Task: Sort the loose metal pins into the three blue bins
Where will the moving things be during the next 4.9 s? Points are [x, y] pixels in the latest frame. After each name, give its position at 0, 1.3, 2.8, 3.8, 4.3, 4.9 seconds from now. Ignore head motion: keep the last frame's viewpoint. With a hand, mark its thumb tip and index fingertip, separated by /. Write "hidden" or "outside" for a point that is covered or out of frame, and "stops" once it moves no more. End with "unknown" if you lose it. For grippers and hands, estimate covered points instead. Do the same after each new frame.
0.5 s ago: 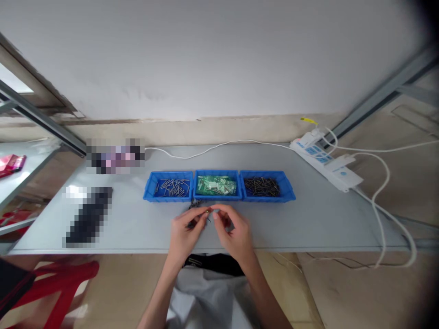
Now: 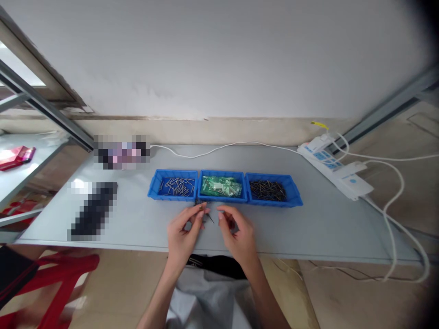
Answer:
left hand: [203, 213]/[205, 206] [207, 216]/[211, 217] [120, 213]/[105, 203] [214, 221]/[222, 225] [208, 221]/[213, 217] [206, 218]/[209, 219]
right hand: [221, 216]/[216, 212] [216, 218]/[211, 214] [220, 214]/[215, 215] [218, 221]/[212, 218] stops

